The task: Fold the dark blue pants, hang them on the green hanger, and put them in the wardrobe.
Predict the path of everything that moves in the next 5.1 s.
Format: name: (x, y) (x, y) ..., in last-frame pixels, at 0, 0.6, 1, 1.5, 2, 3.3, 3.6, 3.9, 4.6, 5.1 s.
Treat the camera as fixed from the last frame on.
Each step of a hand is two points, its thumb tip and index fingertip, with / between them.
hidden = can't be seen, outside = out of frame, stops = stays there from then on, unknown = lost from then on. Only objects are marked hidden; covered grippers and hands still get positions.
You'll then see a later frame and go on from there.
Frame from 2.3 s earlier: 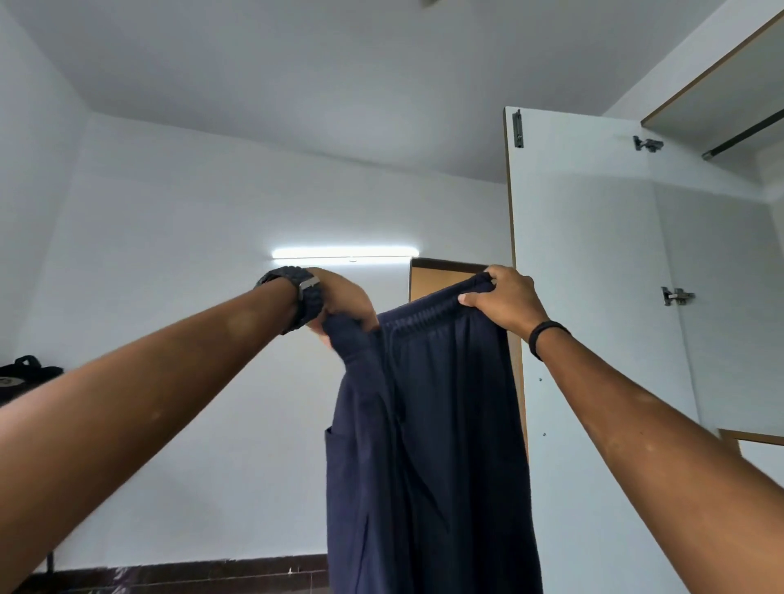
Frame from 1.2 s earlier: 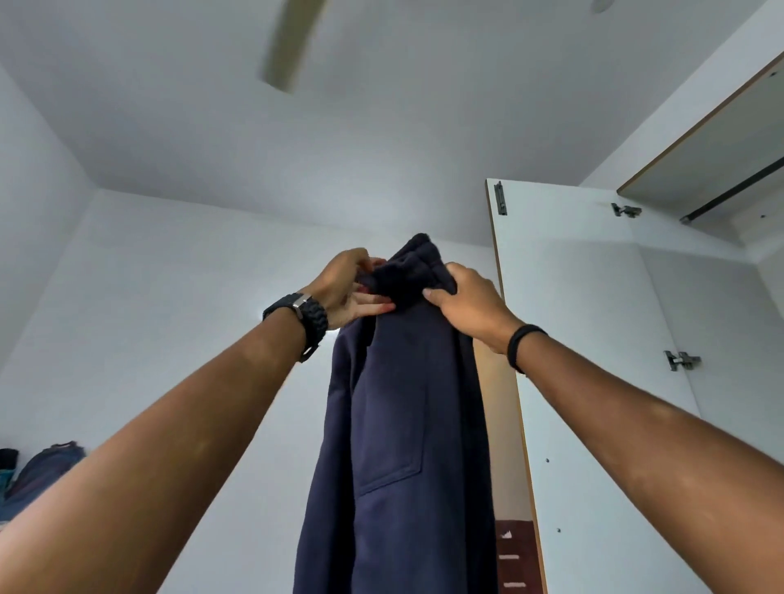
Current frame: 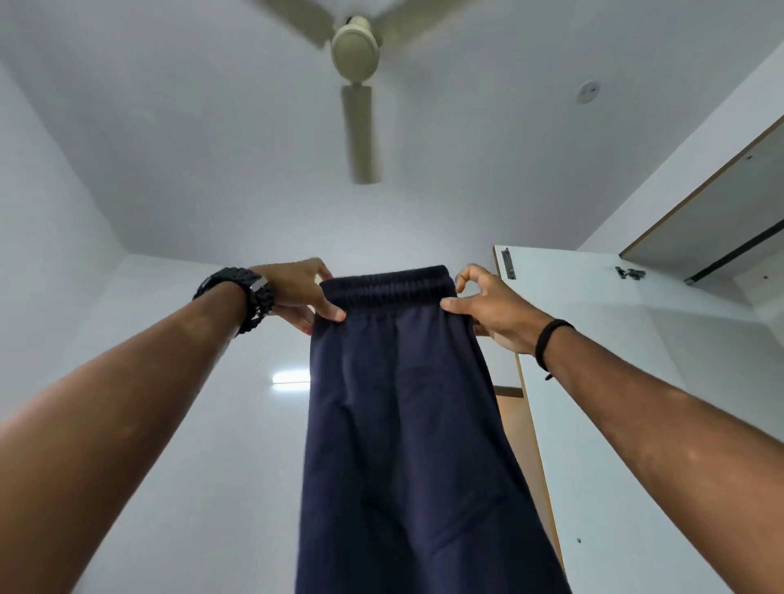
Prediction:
dark blue pants: (410, 447) (390, 413) (394, 528) outside hidden hidden hidden hidden hidden hidden
left hand: (341, 321)/(338, 292) (338, 257)/(355, 249) (348, 417)/(362, 396) (307, 436)/(306, 426) outside unknown
right hand: (443, 302)/(454, 291) (452, 275)/(434, 252) (442, 418)/(423, 401) (402, 445)/(384, 419) outside unknown

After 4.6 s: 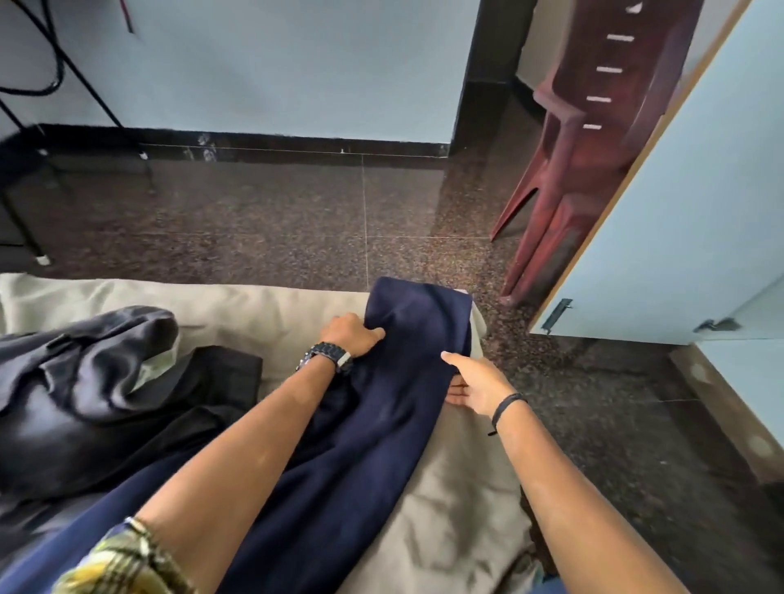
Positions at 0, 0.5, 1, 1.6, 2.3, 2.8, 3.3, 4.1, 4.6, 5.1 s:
dark blue pants: (349, 459) (354, 415) (383, 337) (400, 364) (317, 457) outside outside outside outside outside
left hand: (382, 330)/(359, 338) (389, 306)/(389, 308) (409, 204)/(412, 204) (444, 234)/(439, 234) (386, 242)/(388, 203) (40, 472)/(50, 468) outside outside (247, 483)/(256, 453) (289, 433)/(303, 402)
right hand: (437, 356)/(438, 364) (449, 274)/(450, 272) (468, 207)/(462, 208) (482, 256)/(474, 264) (458, 238)/(456, 227) (174, 518)/(160, 474) outside (142, 587)/outside (323, 461)/(325, 433) (338, 450)/(338, 437)

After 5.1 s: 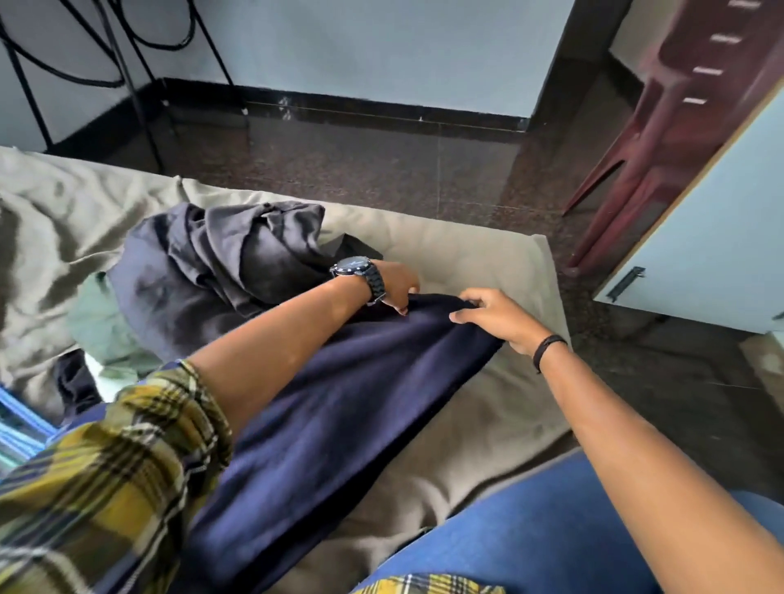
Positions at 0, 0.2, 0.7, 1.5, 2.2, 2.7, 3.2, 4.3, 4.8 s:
dark blue pants: (343, 416) (354, 388) (457, 330) (443, 340) stops
green plastic hanger: outside outside outside outside outside outside outside (188, 336) (489, 244)
left hand: (405, 306)/(412, 290) (427, 272)/(425, 257) (501, 208)/(505, 184) (379, 359)/(375, 334) (94, 505)/(43, 476) (23, 564)/outside outside (162, 340)/(195, 351) (439, 221)/(425, 245)
right hand: (447, 316)/(447, 308) (480, 293)/(476, 289) (575, 241)/(572, 226) (397, 355)/(396, 335) (129, 522)/(127, 486) (129, 538)/(138, 513) (151, 522)/(176, 503) (295, 395)/(296, 373) (555, 276)/(589, 257)

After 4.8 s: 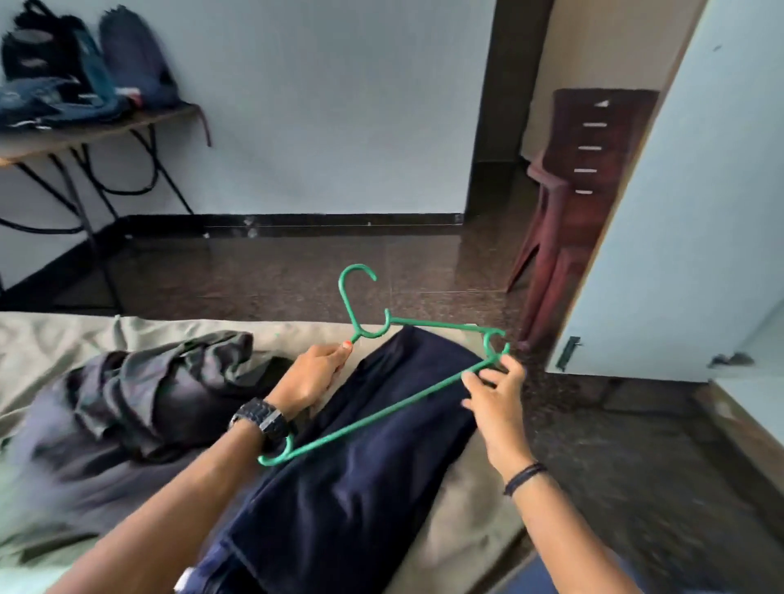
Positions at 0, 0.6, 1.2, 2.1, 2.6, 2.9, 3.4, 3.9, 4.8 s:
dark blue pants: (355, 472) (355, 472) (355, 472) (405, 433) (370, 468) (354, 489) (369, 472) (379, 454) (342, 485)
green plastic hanger: (386, 361) (453, 347) (450, 300) (477, 326) (441, 347) (430, 361) (422, 389) (424, 388) (389, 416)
left hand: (348, 340)/(335, 365) (434, 320)/(421, 339) (481, 313)/(480, 321) (454, 333)/(458, 329) (447, 373)/(444, 340) (428, 432)/(435, 408) (421, 324)/(427, 321) (455, 333)/(451, 328) (342, 353)/(333, 389)
right hand: (462, 376)/(491, 354) (513, 364)/(513, 355) (481, 344)/(470, 328) (516, 354)/(505, 351) (482, 381)/(471, 381) (476, 394)/(463, 398) (462, 413)/(458, 411) (470, 413)/(468, 412) (451, 441)/(441, 458)

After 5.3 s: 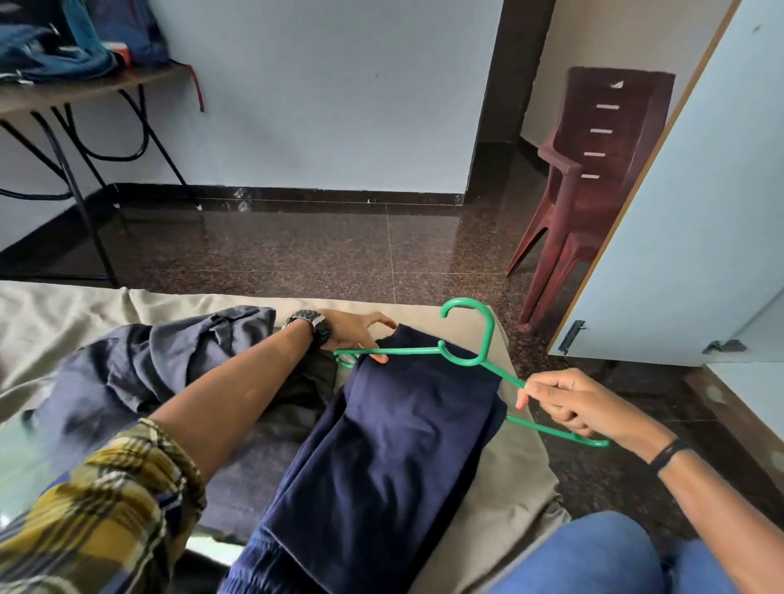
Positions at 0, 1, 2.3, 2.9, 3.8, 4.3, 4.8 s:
dark blue pants: (374, 459) (410, 405) (450, 377) (430, 389) (408, 338) (405, 330) (453, 342)
green plastic hanger: (459, 370) (524, 278) (547, 250) (517, 265) (514, 237) (516, 227) (531, 226)
left hand: (384, 362)/(399, 337) (364, 266)/(387, 269) (448, 268)/(445, 268) (401, 286)/(395, 279) (449, 321)/(453, 317) (469, 355)/(450, 302) (444, 279)/(451, 260)
right hand: (524, 382)/(517, 406) (648, 286)/(602, 303) (639, 242)/(626, 280) (605, 258)/(584, 287) (582, 225)/(551, 248) (575, 213)/(543, 235) (587, 219)/(557, 240)

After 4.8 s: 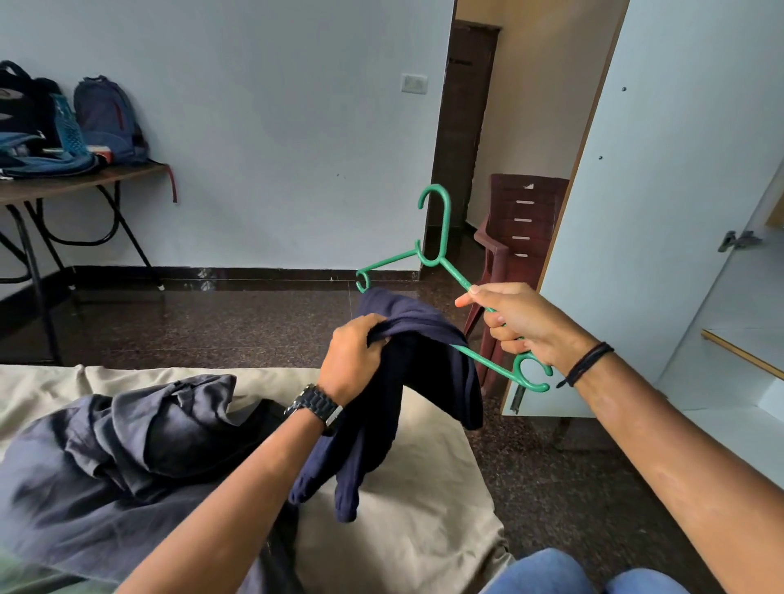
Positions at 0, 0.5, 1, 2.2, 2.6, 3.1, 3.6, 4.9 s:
dark blue pants: (386, 386) (398, 421) (407, 408) (750, 259) outside outside outside hidden
green plastic hanger: (439, 294) (414, 309) (427, 312) (776, 182) outside outside hidden hidden
left hand: (382, 337)/(387, 322) (415, 337)/(422, 316) (419, 350)/(433, 323) (735, 161)/(720, 174) outside outside unknown
right hand: (475, 287)/(458, 303) (439, 319)/(420, 331) (463, 318)/(447, 333) outside outside unknown

